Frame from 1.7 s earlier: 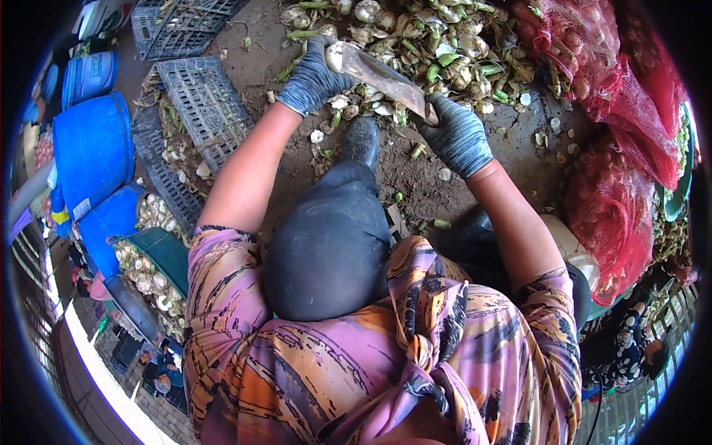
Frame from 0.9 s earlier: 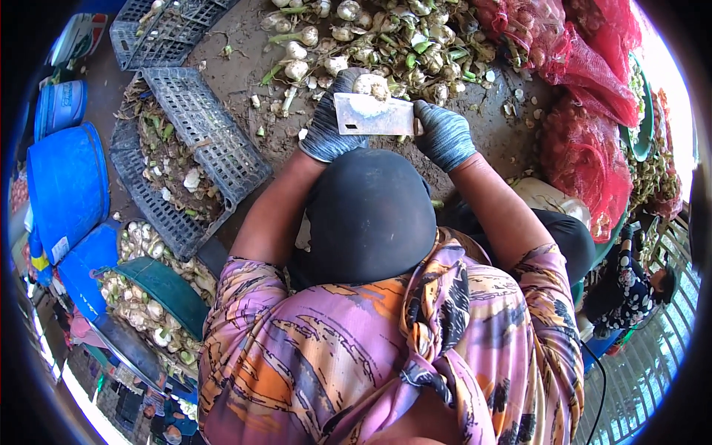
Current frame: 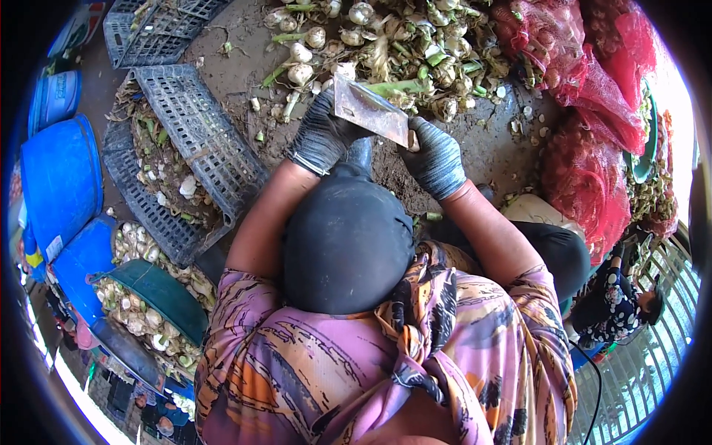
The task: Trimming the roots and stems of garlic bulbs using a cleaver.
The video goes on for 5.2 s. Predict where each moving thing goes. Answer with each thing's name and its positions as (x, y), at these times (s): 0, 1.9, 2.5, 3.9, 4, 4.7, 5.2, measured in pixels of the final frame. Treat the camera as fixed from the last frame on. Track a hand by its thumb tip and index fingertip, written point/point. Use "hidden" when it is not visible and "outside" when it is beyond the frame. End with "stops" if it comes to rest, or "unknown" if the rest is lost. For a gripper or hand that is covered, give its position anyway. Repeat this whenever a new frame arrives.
metal cleaver: (372, 112) (412, 85) (353, 115) (416, 94) (412, 92) (429, 95) (360, 124)
garlic bulb: (300, 52) (371, 118) (372, 94) (351, 87) (347, 82) (354, 92) (366, 94)
left hand: (353, 99)/(367, 94) (399, 151)/(384, 100) (391, 118)/(373, 79) (382, 105)/(354, 66) (380, 101)/(351, 66) (381, 108)/(372, 90) (378, 122)/(363, 91)
right hand: (406, 143)/(411, 132) (446, 117)/(450, 112) (409, 149)/(410, 135) (440, 137)/(446, 129) (435, 138)/(441, 129) (421, 138)/(426, 139) (413, 159)/(419, 137)

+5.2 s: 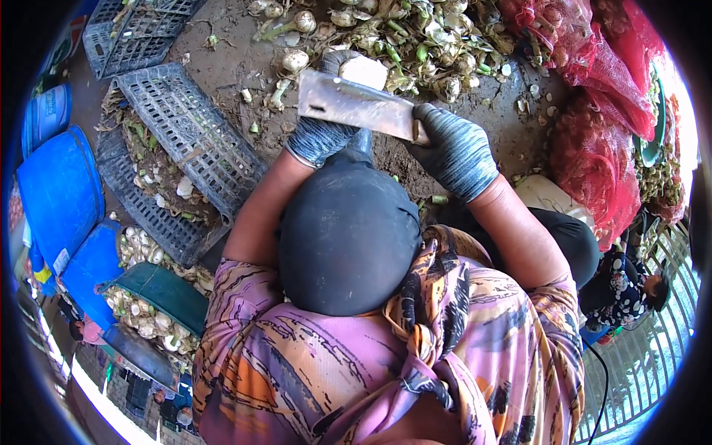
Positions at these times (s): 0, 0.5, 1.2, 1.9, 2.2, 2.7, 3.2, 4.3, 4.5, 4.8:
metal cleaver: (358, 107) (364, 111) (405, 103) (366, 80) (342, 95) (441, 59) (370, 102) (422, 68) (385, 60) (356, 80)
garlic bulb: (363, 75) (369, 83) (310, 68) hidden hidden hidden hidden hidden hidden hidden
garlic bulb: (304, 21) (304, 21) (304, 21) (326, 42) (351, 67) (369, 89) (323, 54) hidden hidden hidden
garlic bulb: outside outside outside outside outside outside outside outside (357, 17) (364, 53)
left hand: (378, 104)/(359, 71) (385, 108)/(370, 76) (337, 84)/(316, 65) (340, 53)/(333, 32) (372, 90)/(358, 54) (393, 106)/(372, 63) (339, 62)/(336, 47) (366, 16)/outside (375, 30)/(368, 8) (383, 83)/(372, 45)
right hand: (416, 141)/(422, 118) (421, 142)/(424, 130) (443, 138)/(446, 132) (415, 111)/(422, 103) (402, 121)/(406, 109) (455, 100)/(459, 95) (414, 132)/(419, 119) (432, 111)/(442, 106) (425, 103)/(433, 89) (415, 115)/(418, 100)

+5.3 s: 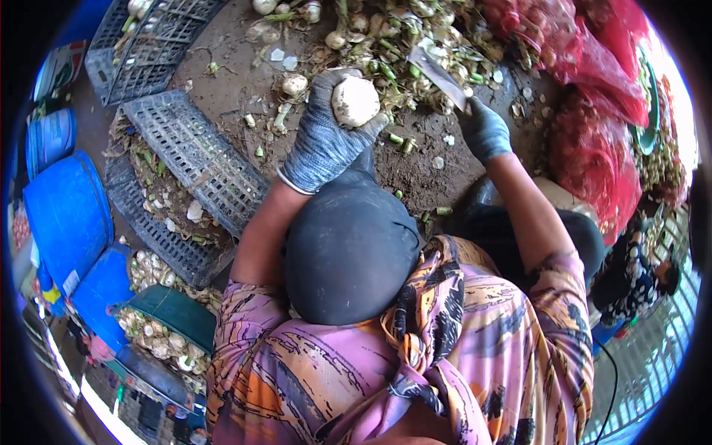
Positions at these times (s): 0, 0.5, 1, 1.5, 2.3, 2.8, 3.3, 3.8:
metal cleaver: (437, 77) (349, 119) (374, 112) (377, 119) (429, 111) (397, 96) (404, 114) (432, 94)
garlic bulb: (355, 101) (359, 88) (343, 90) (321, 79) hidden hidden hidden hidden
left hand: (391, 124)/(361, 75) (383, 114)/(361, 73) (384, 120)/(361, 89) (344, 90)/(332, 71) (242, 5)/(243, 1) (304, 40)/(298, 40) (546, 80)/(535, 75) (411, 5)/outside
right hand: (463, 112)/(467, 108) (413, 140)/(413, 129) (428, 117)/(430, 114) (411, 148)/(415, 134) (426, 135)/(434, 135) (417, 139)/(424, 134) (419, 153)/(424, 149) (443, 142)/(448, 137)

